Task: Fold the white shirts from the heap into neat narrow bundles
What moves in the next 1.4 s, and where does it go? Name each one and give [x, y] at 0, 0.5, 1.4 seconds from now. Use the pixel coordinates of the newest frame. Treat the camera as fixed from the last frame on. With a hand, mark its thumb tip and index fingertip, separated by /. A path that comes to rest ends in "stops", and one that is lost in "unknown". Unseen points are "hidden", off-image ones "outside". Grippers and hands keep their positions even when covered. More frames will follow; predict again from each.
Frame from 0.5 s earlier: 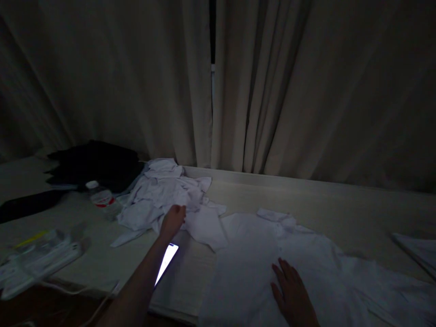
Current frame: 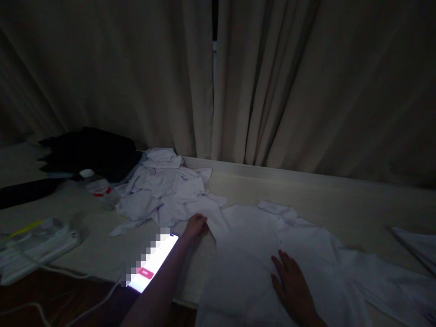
right hand: [273, 276]/[272, 258] [242, 271]/[235, 253] [215, 269]/[212, 255]

